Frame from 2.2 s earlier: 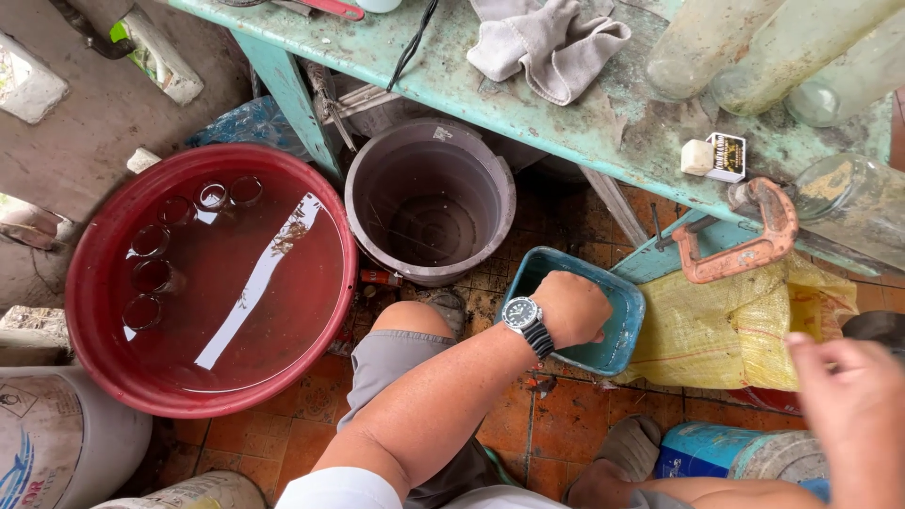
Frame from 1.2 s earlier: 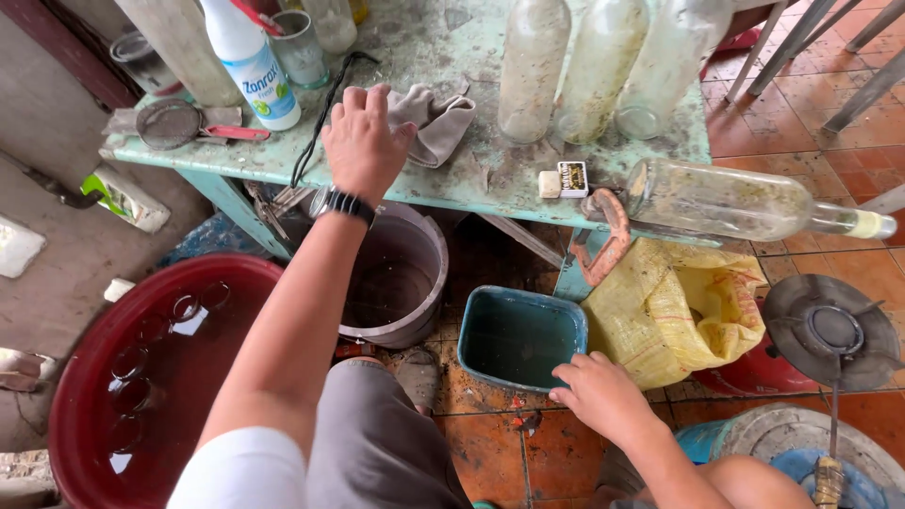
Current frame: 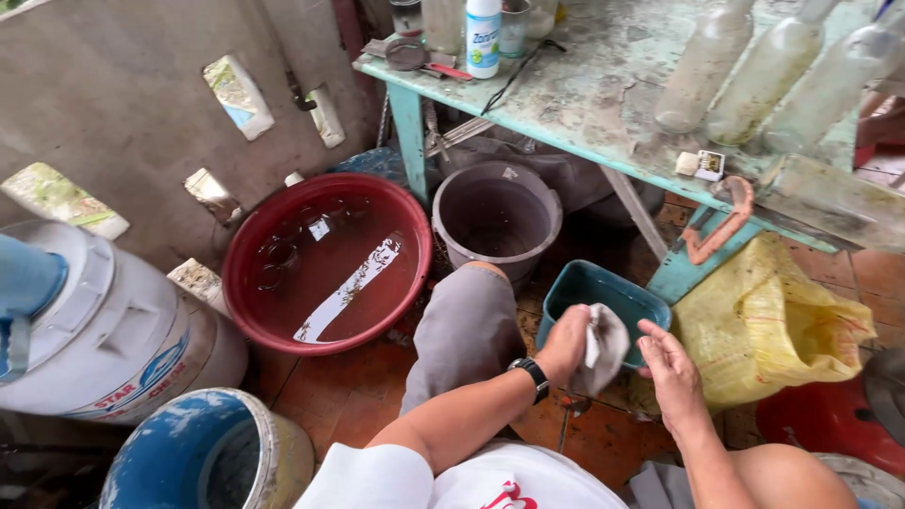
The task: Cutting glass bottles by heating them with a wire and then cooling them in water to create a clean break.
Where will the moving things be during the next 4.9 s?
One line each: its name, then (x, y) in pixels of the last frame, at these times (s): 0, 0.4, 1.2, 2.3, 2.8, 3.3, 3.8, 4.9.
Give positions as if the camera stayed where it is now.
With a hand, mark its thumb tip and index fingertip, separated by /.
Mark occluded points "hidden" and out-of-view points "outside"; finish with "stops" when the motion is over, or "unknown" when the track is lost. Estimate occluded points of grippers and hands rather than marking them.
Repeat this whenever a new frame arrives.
grey cloth rag: (604, 346) (640, 378) (636, 392) (595, 89) (589, 111) stops
black twisted wire hook: (515, 76) (515, 76) (515, 76) (515, 76) (529, 58) (529, 44) (343, 219) (297, 279)
left hand: (586, 309)/(596, 329) (633, 357)/(644, 365) (599, 345)/(600, 362) (584, 76)/(576, 97) (506, 86)/(488, 88) (492, 83)/(484, 95) (322, 265)/(323, 275) (280, 305)/(288, 304)
right hand: (645, 342)/(638, 325) (655, 329)/(647, 320) (626, 341)/(613, 335) (648, 331)/(655, 314) (631, 334)/(634, 316) (624, 329)/(631, 312) (623, 346)/(623, 332) (643, 389)/(647, 386)

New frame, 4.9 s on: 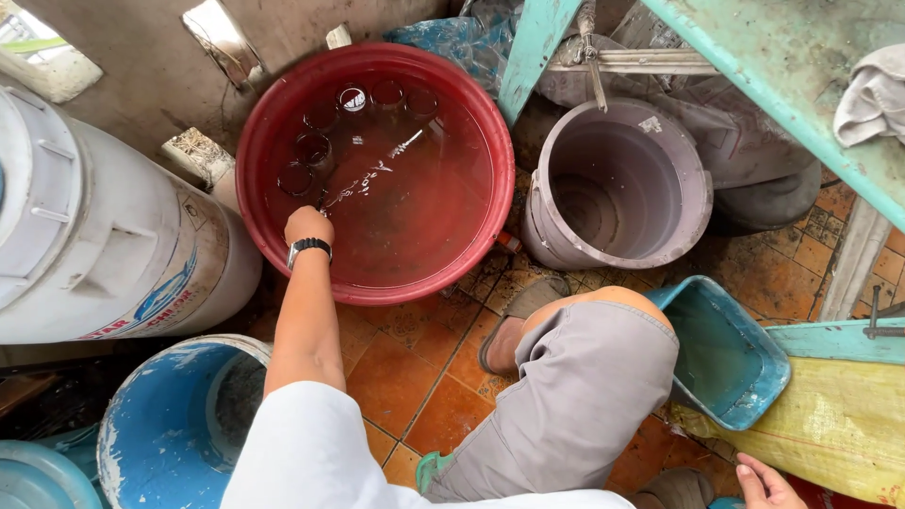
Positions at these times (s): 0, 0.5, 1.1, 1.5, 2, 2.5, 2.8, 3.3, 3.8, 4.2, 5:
black twisted wire hook: (337, 198) (324, 177) (324, 172) (336, 176) (278, 162) (289, 148) (307, 169) (331, 176) (333, 177) (346, 186) (367, 191)
left hand: (312, 228)/(320, 225) (318, 216)/(319, 207) (316, 210)/(319, 204) (316, 218)/(317, 211) (282, 226)/(266, 196) (300, 229)/(285, 191) (313, 238)/(297, 202) (322, 237)/(318, 203) (326, 231)/(321, 204) (339, 236)/(333, 213) (361, 239)/(361, 231)
right hand: (738, 464)/(739, 455) (735, 459)/(735, 453) (730, 455)/(729, 445) (722, 449)/(720, 441) (716, 451)/(715, 440) (715, 454)/(713, 442) (711, 453)/(709, 442) (707, 453)/(705, 442) stops

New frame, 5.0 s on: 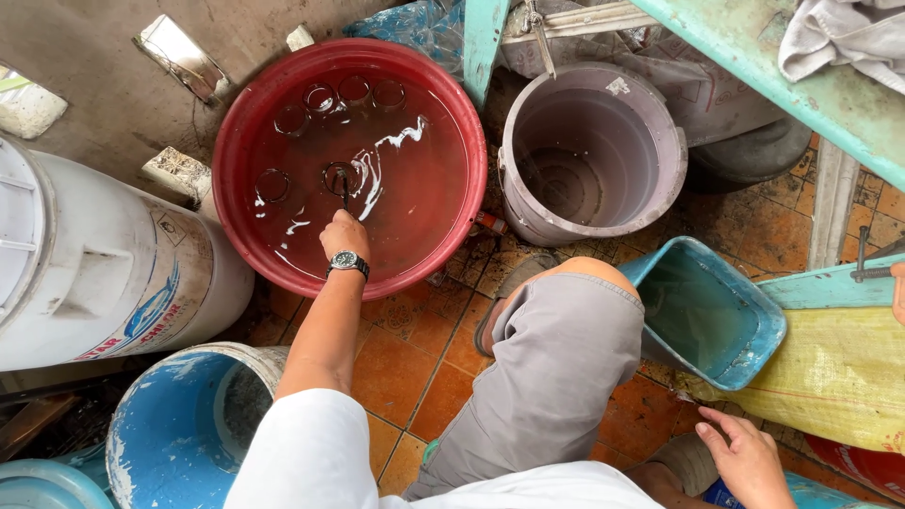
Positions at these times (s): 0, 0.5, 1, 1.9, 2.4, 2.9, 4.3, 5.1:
black twisted wire hook: (345, 191) (343, 191) (343, 188) (301, 179) (327, 196) (327, 185) (298, 173) (276, 207)
left hand: (345, 239)/(345, 232) (344, 238)/(347, 233) (343, 237)/(342, 229) (294, 224)/(294, 213) (313, 249)/(314, 226) (314, 224)/(314, 209) (293, 224)/(291, 210) (259, 247)/(259, 225)
right hand: (702, 421)/(700, 407) (701, 419)/(699, 407) (702, 421)/(699, 407) (703, 417)/(701, 403) (701, 418)/(701, 404) (697, 419)/(697, 406) (692, 409)/(695, 387) (782, 433)/(775, 394)

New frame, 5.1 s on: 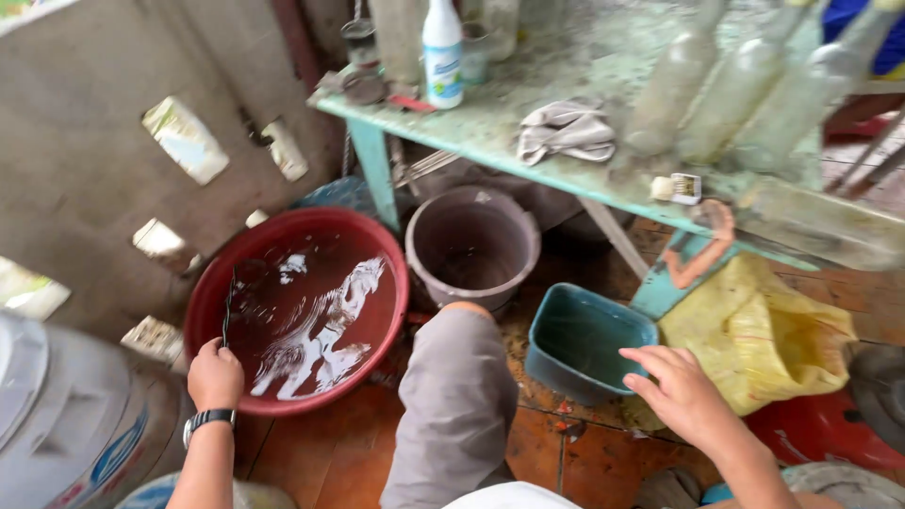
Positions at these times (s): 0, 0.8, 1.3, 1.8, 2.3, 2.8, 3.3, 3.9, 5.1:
black twisted wire hook: (229, 303) (484, 99) (555, 73) hidden hidden hidden hidden hidden hidden
left hand: (220, 350)/(221, 337) (443, 133)/(435, 120) (531, 227)/(529, 230) (549, 281)/(537, 286) (556, 266)/(532, 271) (568, 285)/(560, 295) (548, 288)/(532, 297) (546, 288)/(532, 295) (558, 291)/(544, 299)
right hand: (627, 378)/(620, 355) (620, 398)/(627, 393) (616, 397)/(622, 397) (612, 408)/(615, 403) (601, 406)/(603, 398) (584, 389)/(586, 382) (584, 380)/(577, 382) (578, 386)/(581, 384) (590, 391)/(592, 386)

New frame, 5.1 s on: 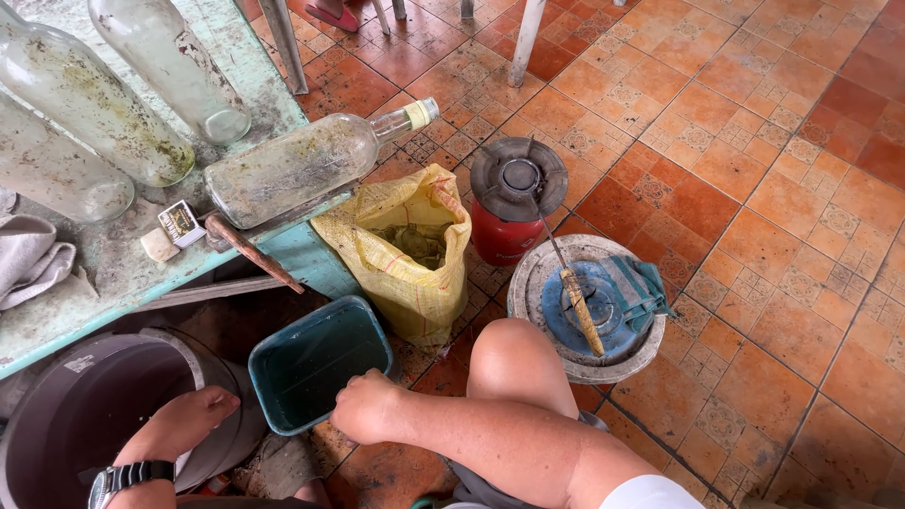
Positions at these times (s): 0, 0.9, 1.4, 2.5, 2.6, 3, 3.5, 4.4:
left hand: (234, 398)/(238, 410) (193, 395)/(217, 406) (193, 394)/(208, 395) (237, 402)/(235, 412) stops

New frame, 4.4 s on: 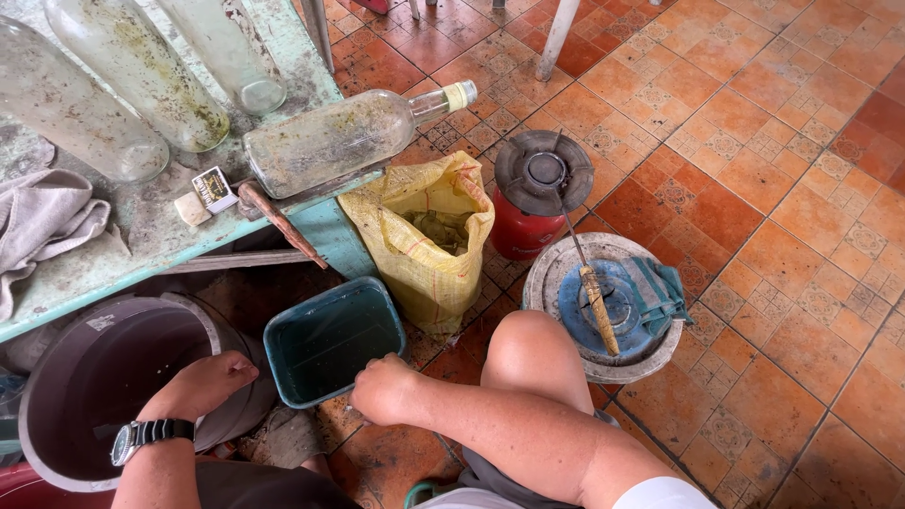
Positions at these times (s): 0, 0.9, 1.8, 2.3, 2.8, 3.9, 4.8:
metal rod with wooden handle: (587, 270) (587, 270) (587, 270) (587, 271) (588, 272) (586, 272) (601, 219)
left hand: (256, 369)/(252, 379) (254, 358)/(249, 362) (267, 367)/(256, 373) (223, 377)/(229, 382) (252, 357)/(255, 367) (307, 338)/(301, 340) (304, 285)/(290, 270)
right hand: (368, 415)/(372, 405) (373, 419)/(377, 398) (372, 412)/(374, 396) (543, 276)/(534, 256) (613, 309)/(615, 294) (583, 296)/(603, 285) (602, 260)/(591, 268)

